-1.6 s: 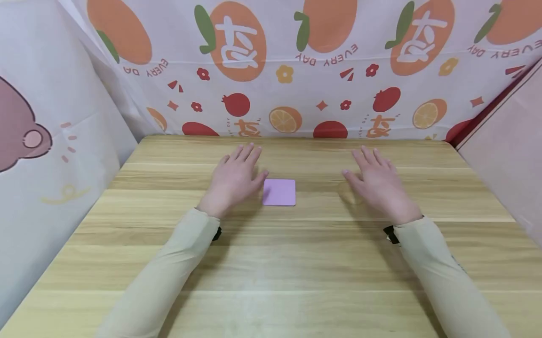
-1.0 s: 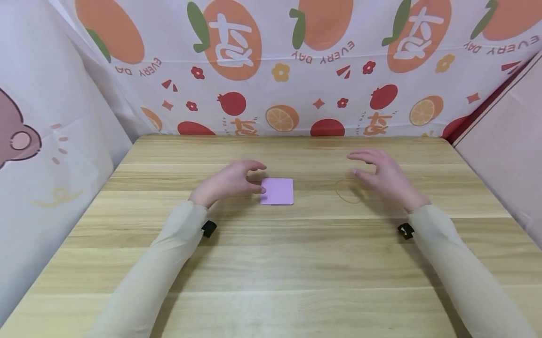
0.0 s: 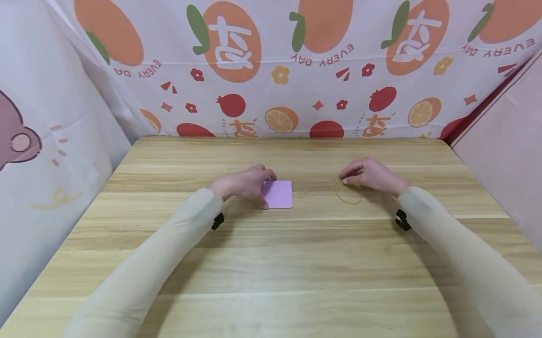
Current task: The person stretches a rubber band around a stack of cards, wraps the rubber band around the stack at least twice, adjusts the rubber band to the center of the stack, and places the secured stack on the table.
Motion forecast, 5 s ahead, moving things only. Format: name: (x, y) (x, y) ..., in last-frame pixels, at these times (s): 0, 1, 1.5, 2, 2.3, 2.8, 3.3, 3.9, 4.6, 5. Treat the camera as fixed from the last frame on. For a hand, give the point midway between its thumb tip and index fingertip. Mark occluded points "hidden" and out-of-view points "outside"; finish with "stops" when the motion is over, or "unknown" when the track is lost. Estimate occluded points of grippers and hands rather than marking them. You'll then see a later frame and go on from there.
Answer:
stack of pink square cards: (276, 194) (275, 193) (275, 192) (274, 190) (275, 187) (279, 177) (287, 175) (293, 174) (292, 171) (293, 168)
thin tan rubber band: (348, 192) (347, 192) (347, 191) (345, 184) (333, 174) (328, 171) (310, 164) (305, 165) stops
left hand: (257, 194) (256, 185) (256, 184) (254, 181) (254, 178) (256, 169) (266, 166) stops
right hand: (328, 179) (329, 182) (329, 179) (327, 174) (324, 170) (315, 164) (297, 162) (288, 163) stops

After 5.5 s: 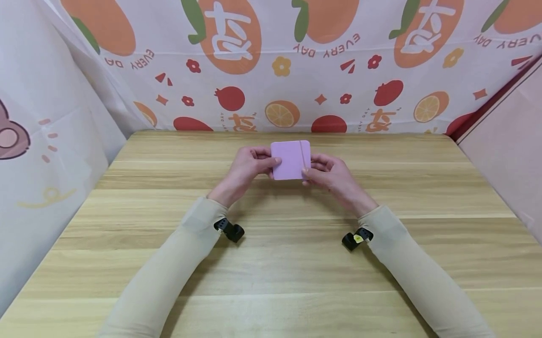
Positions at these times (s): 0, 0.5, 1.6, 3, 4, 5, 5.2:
stack of pink square cards: (290, 160) (279, 144) (270, 143) (273, 144) (290, 151) (296, 171) (301, 175)
thin tan rubber band: (303, 158) (291, 148) (282, 148) (287, 147) (300, 154) (308, 185) (310, 186)
left hand: (266, 160) (253, 145) (244, 144) (250, 146) (266, 152) (267, 172) (271, 175)
right hand: (289, 165) (281, 179) (286, 152) (289, 155) (289, 162) (284, 165) (284, 167)

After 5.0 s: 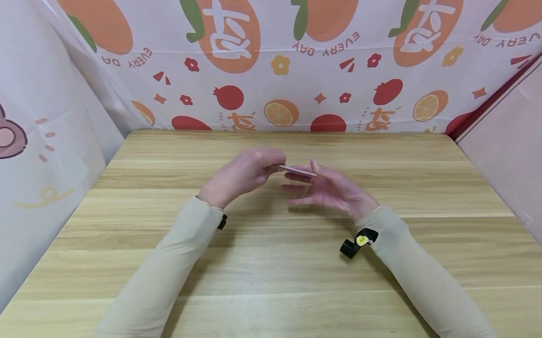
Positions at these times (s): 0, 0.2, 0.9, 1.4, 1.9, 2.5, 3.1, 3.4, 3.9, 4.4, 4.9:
stack of pink square cards: (296, 171) (301, 175) (299, 168) (288, 160) (281, 162) (280, 159) (283, 163) (282, 163) (288, 165) (295, 172) (301, 175)
thin tan rubber band: (307, 185) (309, 185) (310, 174) (303, 159) (293, 161) (290, 159) (293, 163) (292, 162) (297, 165) (305, 172) (310, 176)
left hand: (266, 171) (270, 175) (269, 170) (260, 159) (255, 160) (253, 158) (256, 162) (256, 162) (262, 164) (270, 170) (274, 168)
right hand: (283, 165) (283, 166) (294, 167) (293, 159) (284, 169) (281, 170) (288, 167) (292, 164) (297, 160) stops

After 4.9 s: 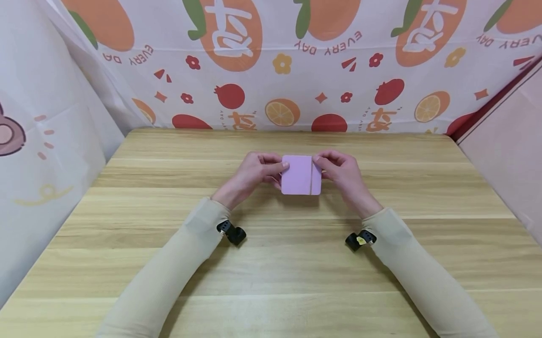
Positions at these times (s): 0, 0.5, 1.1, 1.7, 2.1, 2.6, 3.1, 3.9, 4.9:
stack of pink square cards: (302, 175) (301, 179) (302, 180) (301, 176) (289, 161) (287, 157) (291, 159) (300, 172) (306, 185)
thin tan rubber band: (311, 176) (311, 179) (312, 181) (309, 176) (298, 161) (295, 156) (297, 158) (306, 172) (309, 185)
left hand: (275, 167) (276, 169) (278, 171) (275, 167) (263, 154) (260, 148) (265, 151) (274, 161) (282, 173)
right hand: (300, 157) (300, 159) (298, 160) (297, 158) (291, 166) (286, 176) (281, 181) (299, 155) (294, 163)

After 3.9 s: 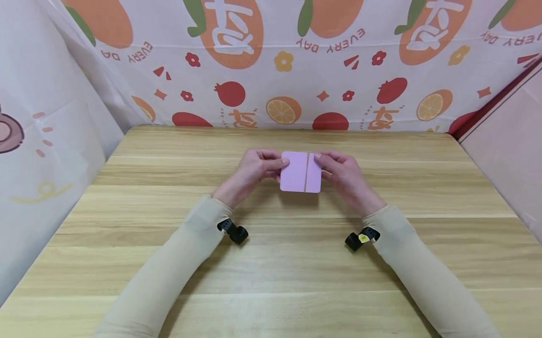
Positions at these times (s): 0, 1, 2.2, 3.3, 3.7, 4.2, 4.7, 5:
stack of pink square cards: (301, 172) (307, 185) (292, 158) (292, 160) (292, 161) (296, 163) (294, 163) (291, 159)
thin tan rubber band: (307, 172) (309, 186) (294, 158) (295, 160) (295, 160) (297, 162) (295, 162) (292, 160)
left hand: (274, 161) (282, 173) (265, 150) (265, 149) (266, 149) (268, 152) (266, 152) (264, 149)
right hand: (299, 155) (294, 163) (285, 174) (282, 180) (280, 180) stops

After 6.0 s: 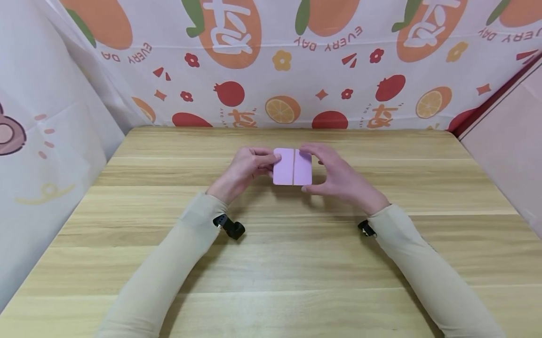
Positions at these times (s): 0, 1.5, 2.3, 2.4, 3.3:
stack of pink square cards: (292, 166) (297, 174) (297, 184) stops
thin tan rubber band: (294, 166) (297, 174) (297, 184) stops
left hand: (267, 157) (271, 180) (271, 191) stops
right hand: (287, 170) (290, 180) (291, 189) stops

